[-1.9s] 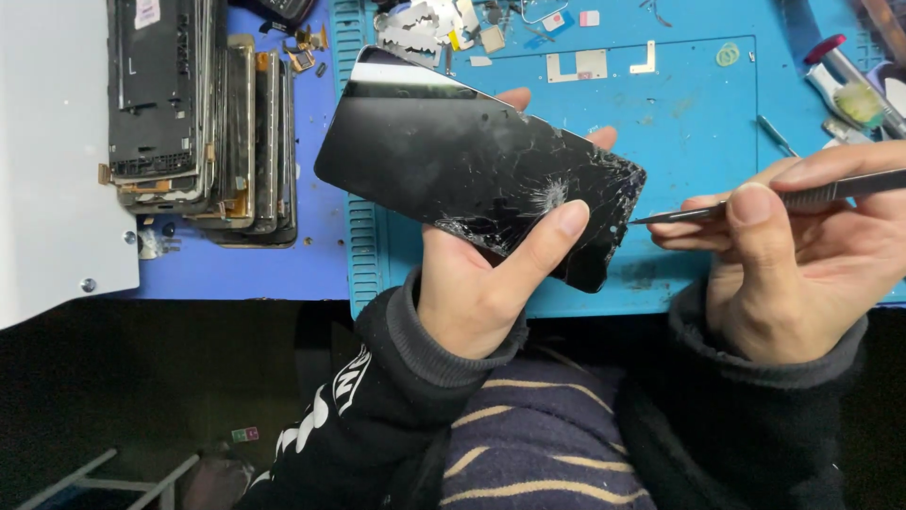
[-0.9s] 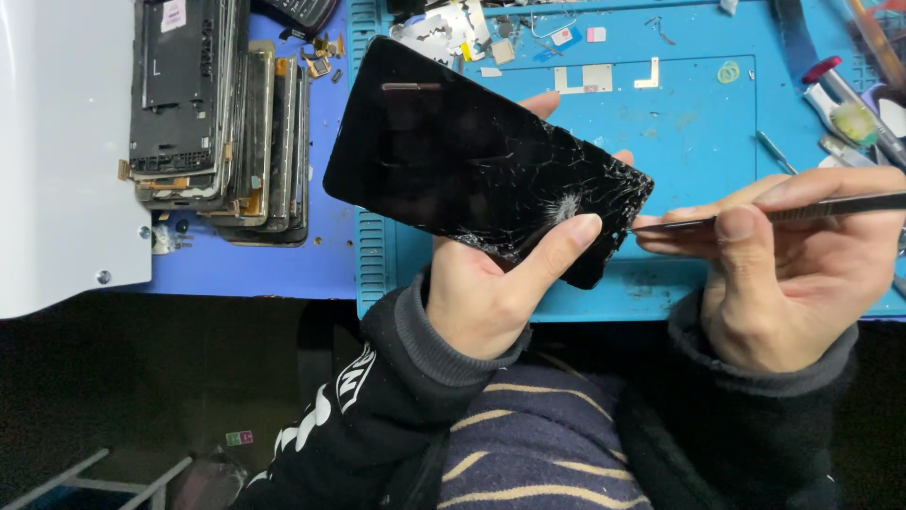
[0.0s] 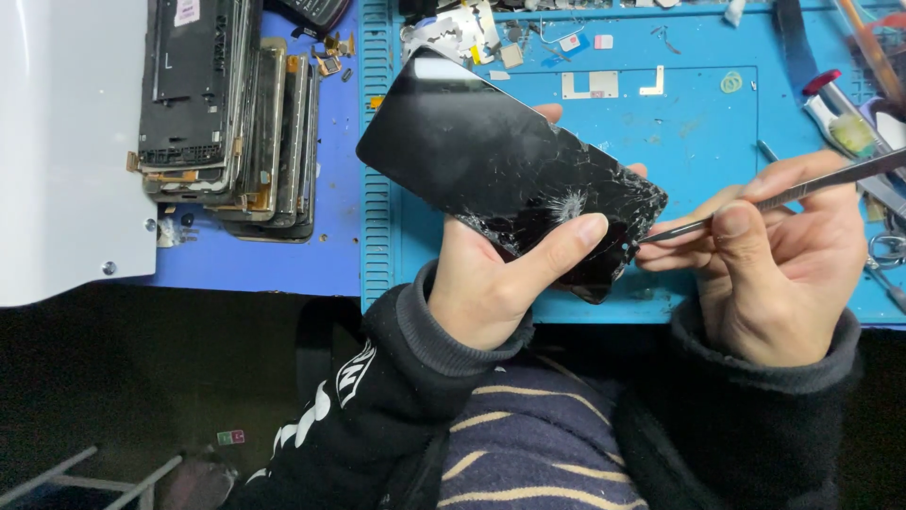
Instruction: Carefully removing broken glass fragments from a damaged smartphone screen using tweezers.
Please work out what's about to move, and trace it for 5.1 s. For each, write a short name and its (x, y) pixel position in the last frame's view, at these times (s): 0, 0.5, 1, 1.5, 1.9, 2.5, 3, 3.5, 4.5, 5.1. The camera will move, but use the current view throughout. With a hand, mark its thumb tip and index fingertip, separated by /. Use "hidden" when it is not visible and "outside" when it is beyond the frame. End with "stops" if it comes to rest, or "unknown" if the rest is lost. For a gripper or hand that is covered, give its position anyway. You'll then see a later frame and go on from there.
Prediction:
black smartphone with cracked screen: (507, 176) (517, 175) (479, 168) (470, 164) (463, 160) (480, 164) (491, 168) (493, 165) (476, 161) (479, 163)
metal tweezers: (781, 198) (801, 196) (811, 184) (852, 192) (813, 207) (786, 204) (770, 198) (767, 192) (785, 204) (780, 204)
left hand: (596, 227)/(579, 150) (588, 218)/(582, 155) (562, 191)/(523, 95) (561, 189)/(511, 89) (564, 200)/(511, 102) (580, 217)/(538, 117) (583, 222)/(545, 129) (581, 219)/(550, 132) (569, 204)/(531, 113) (573, 207)/(538, 116)
right hand: (732, 197)/(757, 192) (750, 206)/(763, 196) (740, 196)/(743, 183) (735, 186)/(768, 179) (754, 200)/(789, 198) (740, 193)/(769, 189) (730, 189)/(753, 191) (717, 198)/(742, 195) (738, 188)/(775, 194) (722, 194)/(754, 200)

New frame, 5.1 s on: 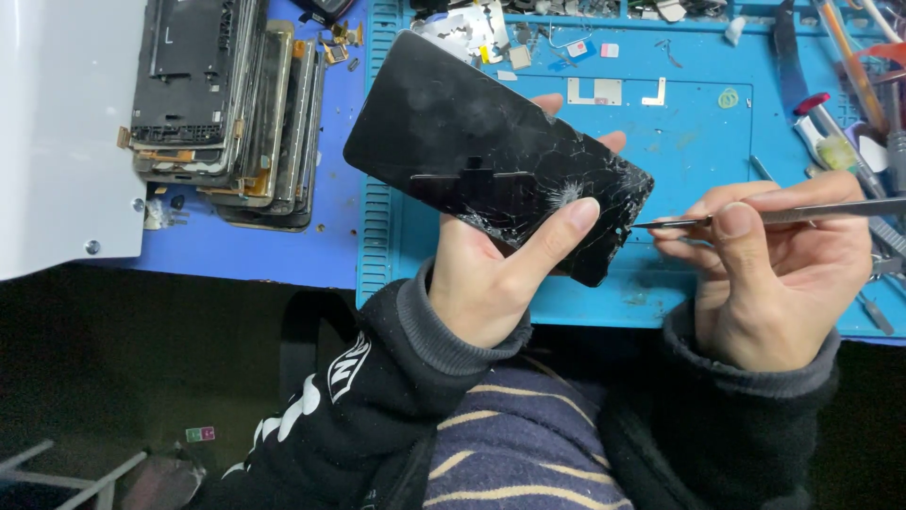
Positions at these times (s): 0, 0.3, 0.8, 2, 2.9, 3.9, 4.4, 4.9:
black smartphone with cracked screen: (497, 159) (501, 163) (501, 156) (484, 165) (478, 160) (482, 158) (486, 167) (496, 167)
metal tweezers: (781, 215) (777, 214) (776, 212) (645, 287) (749, 257) (749, 317) (832, 227) (777, 230)
left hand: (589, 208)/(557, 116) (585, 212)/(557, 116) (585, 205)/(561, 122) (561, 182)/(538, 97) (554, 178)/(519, 88) (561, 181)/(525, 88) (572, 198)/(535, 110) (584, 215)/(554, 143)
right hand: (727, 203)/(756, 211) (726, 202)/(750, 210) (726, 208)/(748, 213) (608, 243)/(600, 207) (661, 226)/(642, 209) (688, 230)/(675, 176) (817, 222)/(750, 218) (746, 220)/(760, 229)

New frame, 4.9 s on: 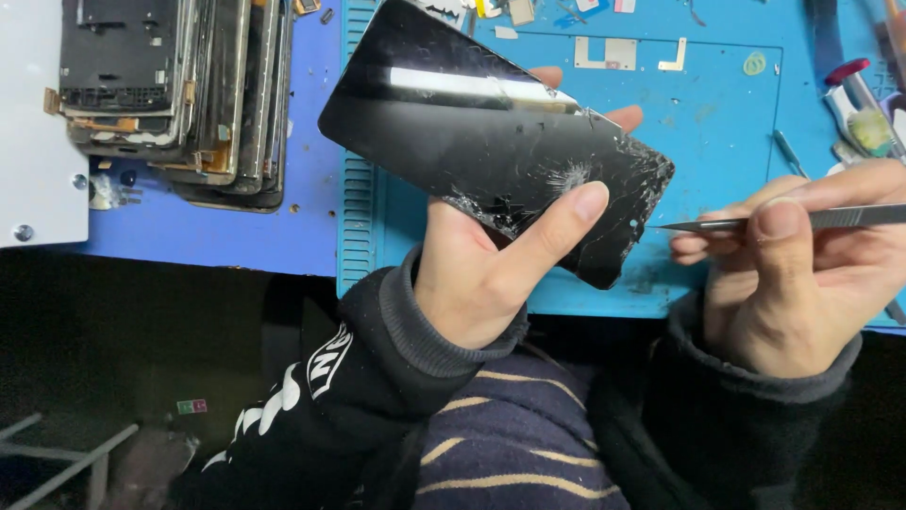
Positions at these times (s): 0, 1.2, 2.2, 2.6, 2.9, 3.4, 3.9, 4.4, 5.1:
black smartphone with cracked screen: (493, 142) (487, 134) (512, 143) (516, 146) (513, 141) (505, 160) (503, 161) (507, 140) (485, 126)
metal tweezers: (807, 220) (793, 222) (780, 215) (774, 214) (776, 211) (780, 209) (760, 202) (793, 191) (798, 208)
left hand: (594, 202)/(562, 115) (598, 201)/(556, 87) (605, 215)/(576, 115) (607, 213)/(578, 115) (604, 210)/(579, 111) (591, 208)/(564, 96) (585, 201)/(563, 99) (584, 177)/(558, 67) (584, 183)/(549, 89)
right hand: (773, 208)/(785, 217) (760, 204)/(773, 216) (736, 198)/(754, 226) (722, 203)/(747, 230) (720, 200)/(745, 230) (702, 211)/(727, 215) (688, 208)/(698, 205) (711, 199)/(729, 195) (739, 181)/(769, 196)

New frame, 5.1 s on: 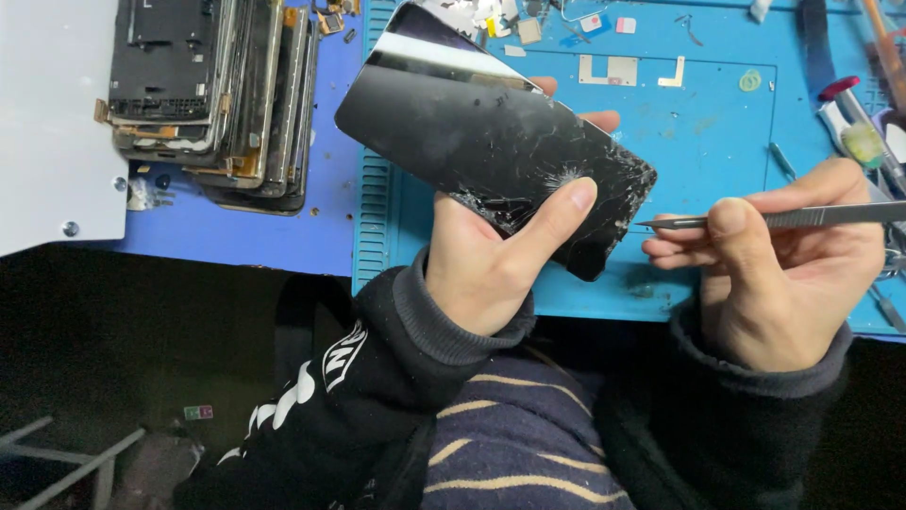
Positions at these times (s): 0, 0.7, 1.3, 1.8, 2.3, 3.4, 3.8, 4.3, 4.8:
black smartphone with cracked screen: (494, 140) (504, 141) (513, 152) (473, 138) (477, 140) (478, 145) stops
metal tweezers: (790, 218) (770, 212) (767, 211) (810, 217) (750, 278) (780, 264) (779, 253) (781, 253) (789, 247)
left hand: (587, 193)/(554, 107) (596, 203)/(570, 110) (592, 204)/(570, 115) (563, 166)/(508, 75) (570, 176)/(521, 84) (577, 189)/(515, 80) (568, 179)/(522, 79) (546, 161)/(521, 70) (507, 145)/(522, 72)
right hand: (734, 193)/(763, 208) (712, 201)/(732, 215) (695, 217)/(725, 234) (760, 193)/(775, 203) (631, 208)/(657, 207) (673, 222)/(694, 216) (661, 224)/(672, 212) (675, 230)/(677, 203) (694, 212)/(696, 204)

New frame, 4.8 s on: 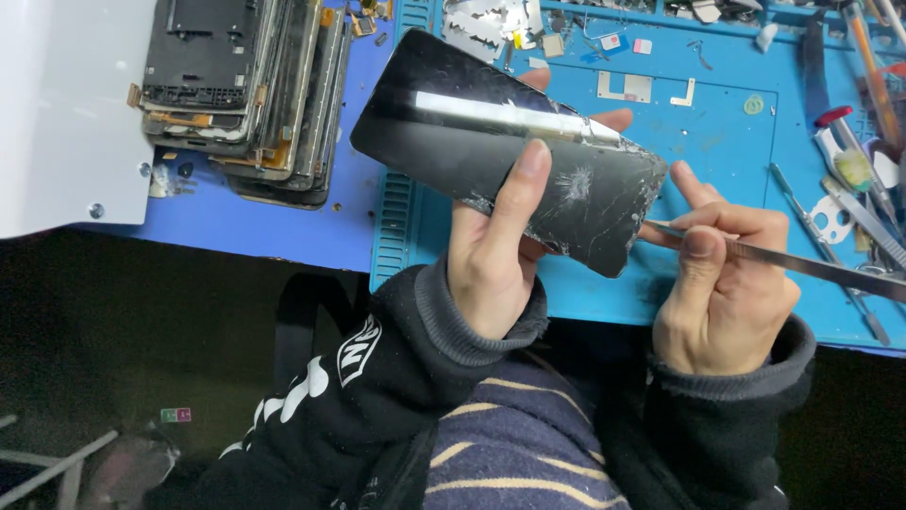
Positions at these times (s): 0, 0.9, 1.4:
black smartphone with cracked screen: (508, 153) (416, 219) (423, 304)
metal tweezers: (781, 261) (850, 262) (822, 281)
left hand: (534, 151)/(546, 84) (445, 228)/(476, 173) (452, 317)/(471, 248)
right hand: (702, 223)/(701, 216) (880, 279)/outside outside

